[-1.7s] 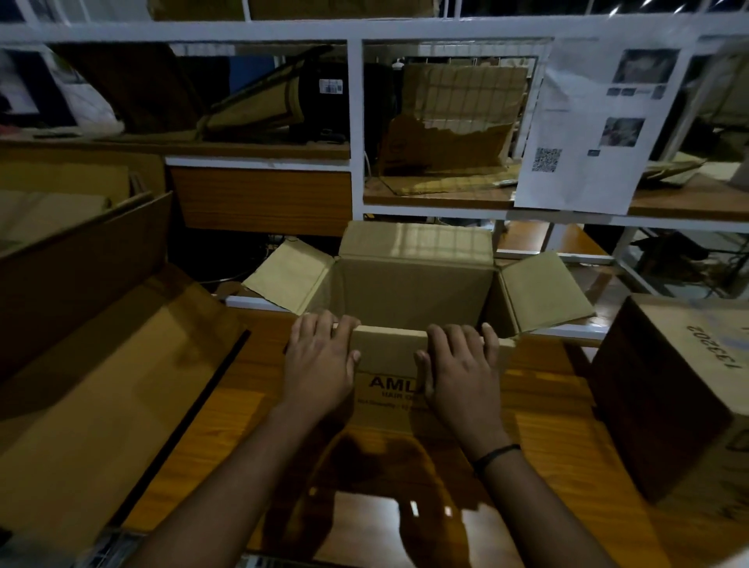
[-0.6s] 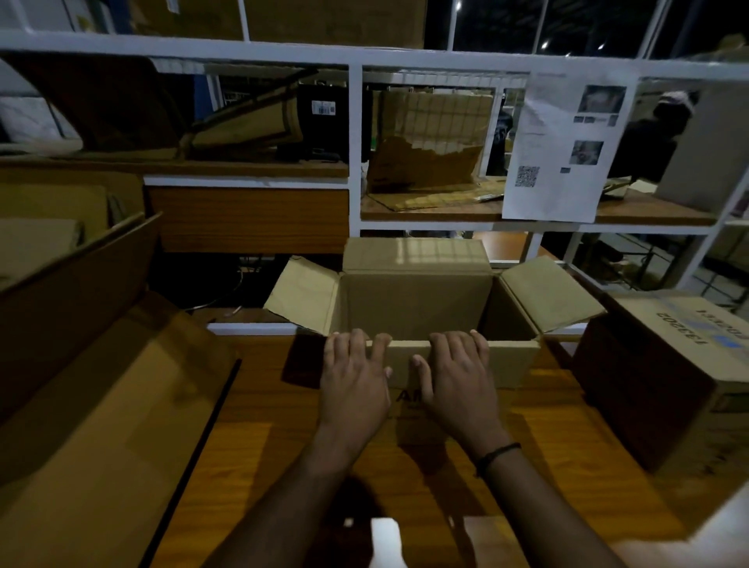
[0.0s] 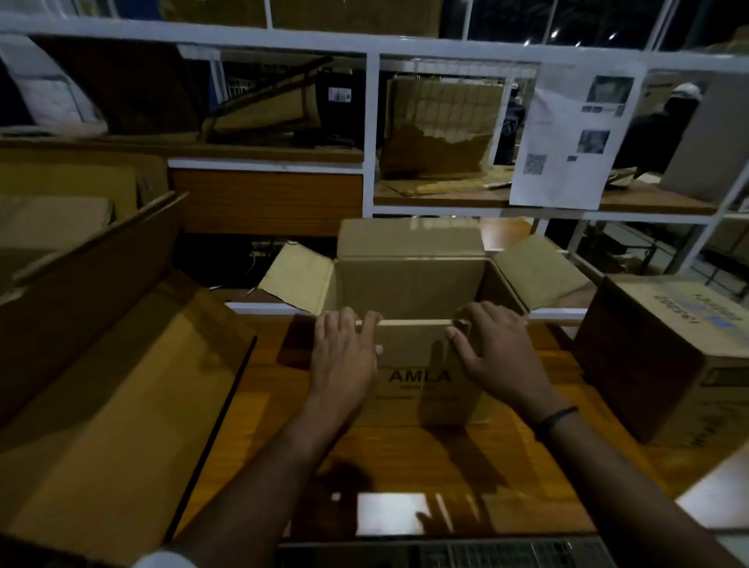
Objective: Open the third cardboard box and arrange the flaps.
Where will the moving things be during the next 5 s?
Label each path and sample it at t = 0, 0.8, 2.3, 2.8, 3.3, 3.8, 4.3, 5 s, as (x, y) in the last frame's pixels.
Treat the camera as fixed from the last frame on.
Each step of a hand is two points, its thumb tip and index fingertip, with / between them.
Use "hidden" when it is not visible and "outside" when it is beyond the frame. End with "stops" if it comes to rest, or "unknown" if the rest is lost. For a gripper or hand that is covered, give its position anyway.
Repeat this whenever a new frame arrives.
Dabur Amla cardboard box: (415, 319) (395, 329) (398, 338) (396, 346) (396, 349) (394, 349) (374, 321) (345, 210)
left hand: (383, 339)/(373, 312) (357, 348)/(348, 317) (245, 339)/(266, 332) (332, 369)/(314, 335) (345, 393)/(318, 334) (345, 403)/(322, 328) (335, 375)/(312, 293) (295, 262)/(276, 166)
right hand: (450, 330)/(456, 319) (444, 340)/(446, 340) (532, 322)/(539, 305) (468, 326)/(471, 309) (447, 399)/(462, 352) (418, 388)/(454, 320) (395, 362)/(410, 293) (374, 248)/(391, 180)

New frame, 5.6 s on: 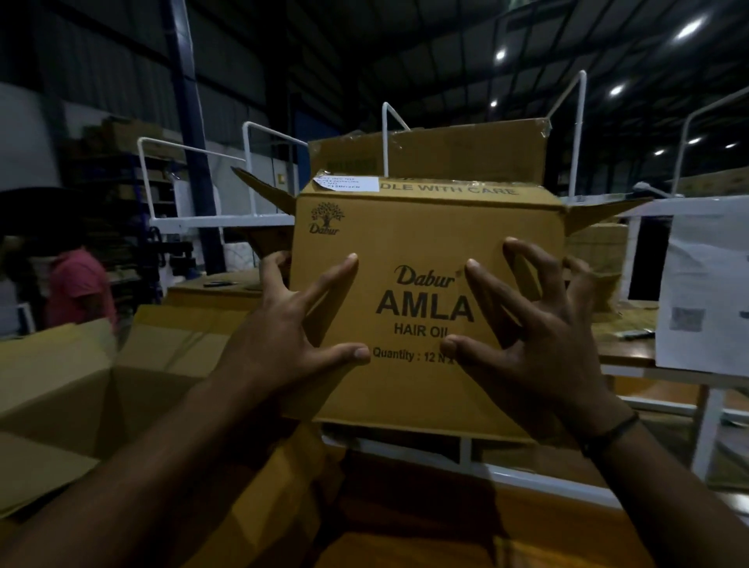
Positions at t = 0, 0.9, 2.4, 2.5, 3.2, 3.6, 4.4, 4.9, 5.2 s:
Dabur Amla cardboard box: (424, 305) (128, 266) outside outside (35, 348) (44, 378) (54, 393) outside (22, 410)
left hand: (363, 359)/(349, 257) (47, 324)/(39, 212) outside outside outside (11, 420)/outside (20, 371)/(55, 366) outside/(31, 419) outside/(54, 423)
right hand: (452, 342)/(475, 266) (158, 305)/(204, 223) outside/(19, 322) outside/(21, 329) (51, 400)/(85, 332) (71, 431)/(86, 355) (60, 399)/(128, 360) outside outside/(44, 420)

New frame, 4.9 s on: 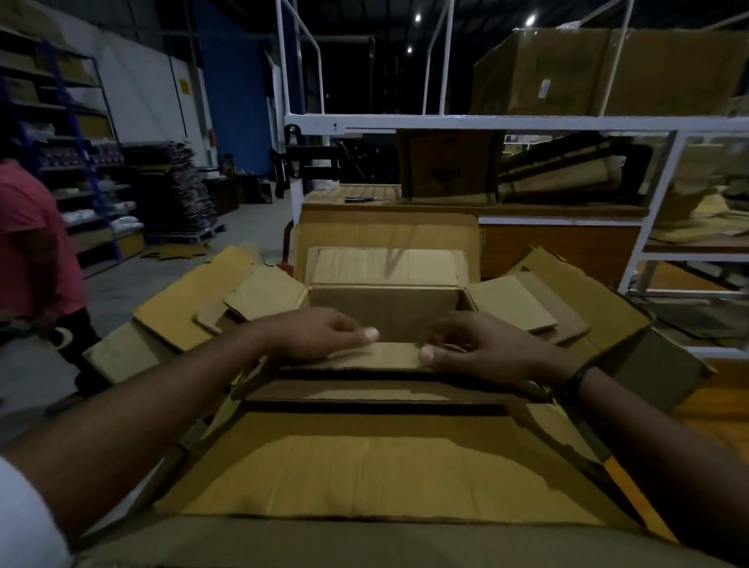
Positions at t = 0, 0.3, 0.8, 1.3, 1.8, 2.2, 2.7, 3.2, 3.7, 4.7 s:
left hand: (375, 332)/(368, 338) (404, 394)/(397, 338) (403, 353)/(378, 360) (389, 342)/(376, 359) (362, 327)/(324, 304) (361, 329)/(315, 315) (376, 300)/(367, 280) (371, 300)/(364, 273) (374, 301)/(365, 277) (351, 313)/(305, 283)
right hand: (422, 354)/(417, 343) (404, 398)/(398, 335) (432, 330)/(462, 301) (413, 340)/(441, 323) (367, 358)/(378, 345) (368, 357)/(382, 356) (376, 348)/(375, 334) (378, 294)/(400, 269) (388, 296)/(402, 279) (448, 293)/(465, 296)

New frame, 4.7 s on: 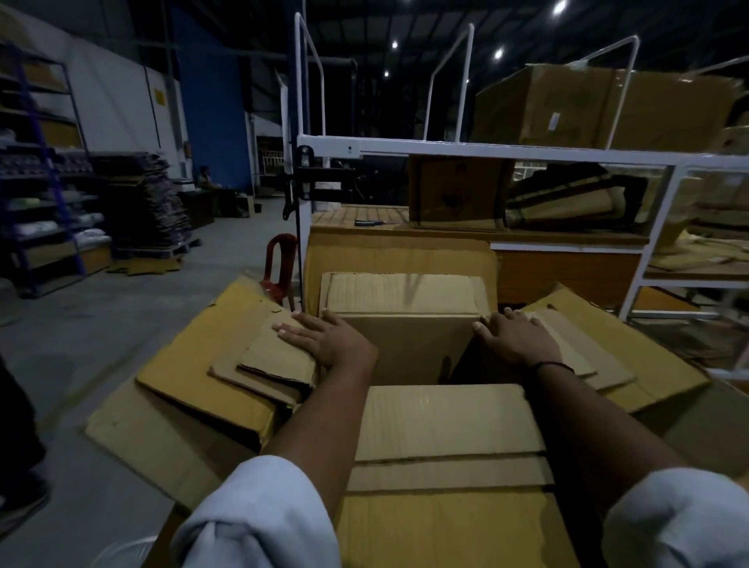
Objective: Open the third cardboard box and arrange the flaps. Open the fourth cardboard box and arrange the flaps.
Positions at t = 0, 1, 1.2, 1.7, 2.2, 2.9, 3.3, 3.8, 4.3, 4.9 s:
Dabur Amla cardboard box: (404, 363) (416, 366) (438, 349) (438, 349) (438, 349) hidden hidden hidden hidden hidden
left hand: (374, 346)/(323, 313) (399, 349)/(389, 327) (427, 330)/(418, 310) (728, 299)/(692, 287) outside outside outside outside outside outside
right hand: (477, 324)/(490, 326) (481, 333)/(488, 336) (523, 333)/(524, 327) outside outside outside outside outside outside outside

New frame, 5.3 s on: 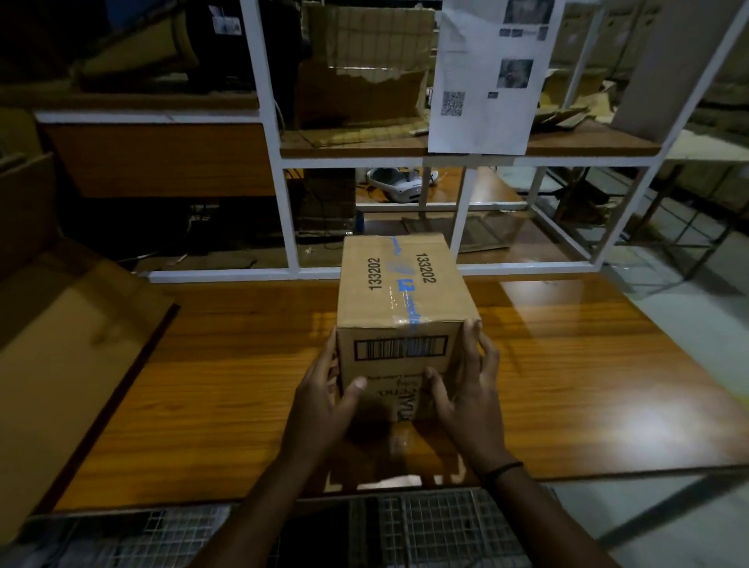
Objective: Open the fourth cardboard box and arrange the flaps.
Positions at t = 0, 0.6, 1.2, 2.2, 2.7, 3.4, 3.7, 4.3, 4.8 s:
small Aveeno cardboard box: (404, 324) (398, 322) (394, 327) (386, 323) (412, 330) (404, 331) (402, 324) (406, 306) (403, 311)
left hand: (361, 379)/(332, 326) (356, 320)/(330, 282) (348, 317)/(312, 276) (396, 287)/(375, 287) (408, 287)/(397, 292) (406, 285)/(396, 289) (403, 273)/(392, 268) (399, 323)/(403, 301) (392, 325)/(399, 302)
right hand: (430, 372)/(476, 319) (446, 318)/(456, 278) (438, 318)/(481, 270) (400, 294)/(423, 288) (405, 347)/(405, 320) (470, 294)/(483, 279) (475, 281)/(480, 275) (425, 309)/(423, 290) (433, 312)/(427, 307)

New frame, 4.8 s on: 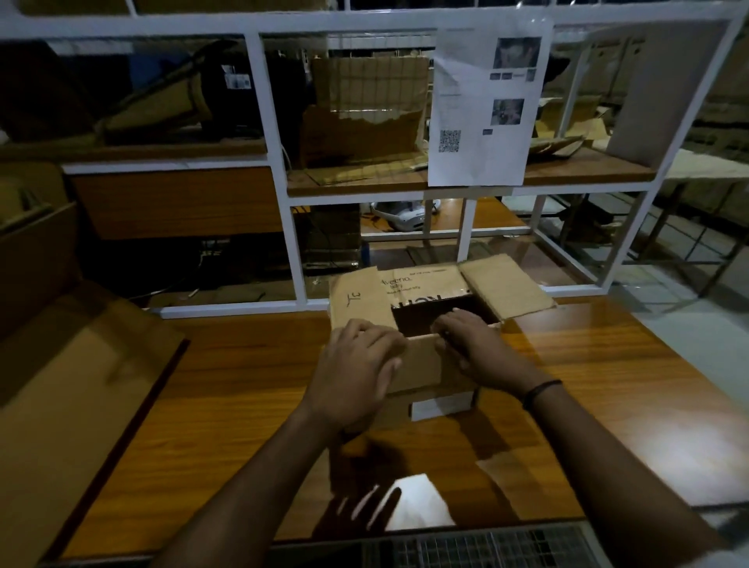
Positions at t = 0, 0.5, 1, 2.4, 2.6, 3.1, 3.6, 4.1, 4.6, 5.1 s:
small Aveeno cardboard box: (410, 342) (426, 337) (433, 339) (414, 365) (411, 369) (416, 361) (409, 357) (384, 352) (392, 344) (387, 355)
left hand: (398, 359)/(405, 335) (373, 339)/(358, 308) (378, 342)/(362, 335) (383, 322)/(370, 281) (384, 321)/(372, 287) (348, 327)/(334, 295) (334, 307)/(332, 281) (395, 338)/(373, 376) (405, 383)/(395, 373) (344, 369)/(368, 349)
right hand: (439, 345)/(433, 339) (430, 344)/(421, 333) (416, 363)/(414, 344) (437, 319)/(432, 283) (435, 321)/(434, 294) (482, 313)/(481, 289) (488, 308)/(482, 291) (447, 366)/(432, 361) (413, 372)/(417, 367) (447, 375)/(423, 370)

